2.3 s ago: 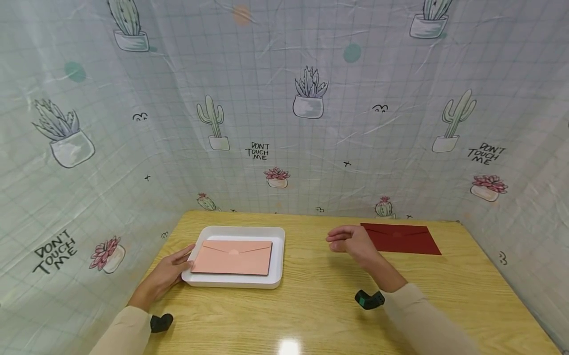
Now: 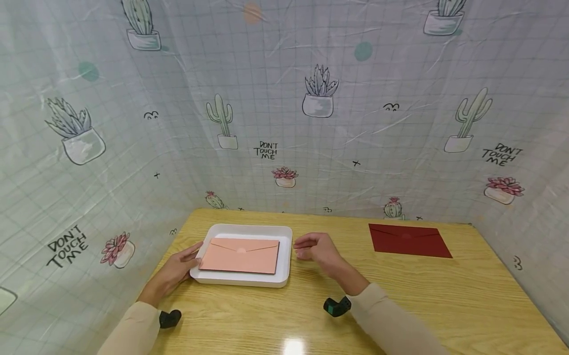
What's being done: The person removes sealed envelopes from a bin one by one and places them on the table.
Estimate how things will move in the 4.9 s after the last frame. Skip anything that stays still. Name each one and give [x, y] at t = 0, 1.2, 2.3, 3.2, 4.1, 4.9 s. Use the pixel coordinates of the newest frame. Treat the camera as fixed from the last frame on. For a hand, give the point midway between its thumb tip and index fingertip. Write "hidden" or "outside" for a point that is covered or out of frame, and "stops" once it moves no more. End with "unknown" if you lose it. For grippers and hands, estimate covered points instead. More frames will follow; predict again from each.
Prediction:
right hand: [295, 249] [275, 244] stops

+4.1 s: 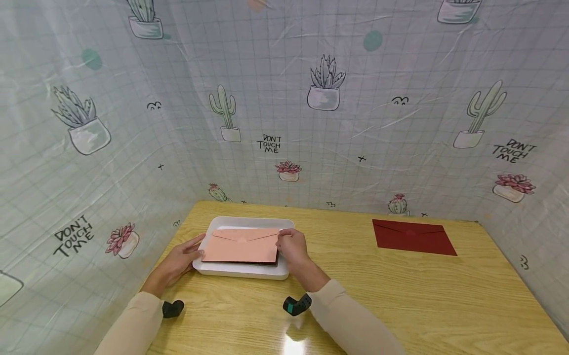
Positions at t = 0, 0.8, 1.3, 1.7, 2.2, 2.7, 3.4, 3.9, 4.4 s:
pink envelope: [241, 246] [241, 245] [241, 246] [241, 243] [241, 243] [242, 244] [246, 238] [251, 233] [258, 229]
right hand: [277, 238] [276, 235] [276, 236] [274, 238] [269, 239] [270, 240] [277, 236] [283, 232] [291, 230]

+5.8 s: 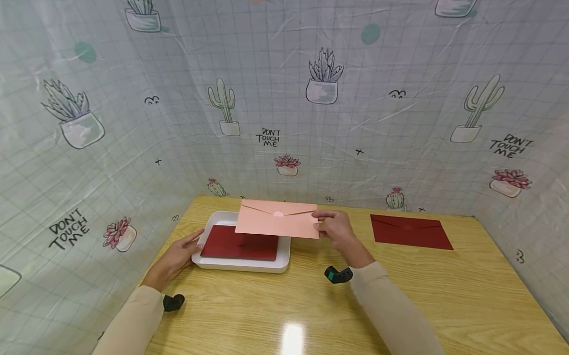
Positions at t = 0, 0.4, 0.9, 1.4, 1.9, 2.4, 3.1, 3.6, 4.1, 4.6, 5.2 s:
pink envelope: [277, 219] [286, 217] [297, 215] [308, 214] [315, 214] [321, 214] [327, 213] [331, 213] [333, 215] stops
right hand: [312, 220] [319, 219] [331, 216] [342, 215] [348, 214] [354, 214] [360, 214] [364, 214] stops

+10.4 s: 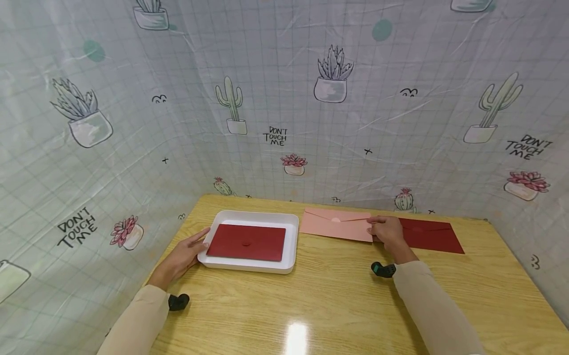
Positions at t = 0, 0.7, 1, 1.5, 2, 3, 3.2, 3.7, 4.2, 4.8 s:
right hand: [366, 225] [366, 225] [366, 225] [367, 224] [368, 224] [370, 225] [370, 222] [361, 221] [349, 223] [342, 223]

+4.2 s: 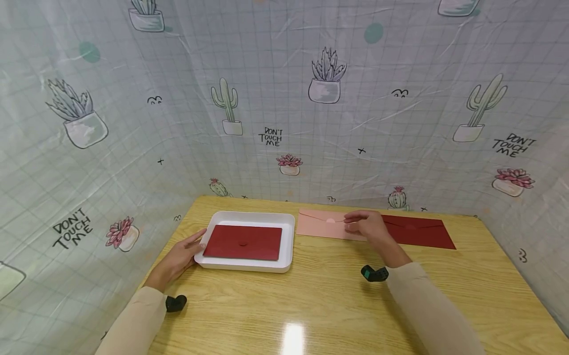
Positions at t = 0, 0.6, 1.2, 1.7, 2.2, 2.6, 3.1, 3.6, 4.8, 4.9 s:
right hand: [344, 221] [338, 222] [329, 223] [322, 225] [310, 226] [300, 229] [290, 231] [280, 229] [272, 229] [272, 228]

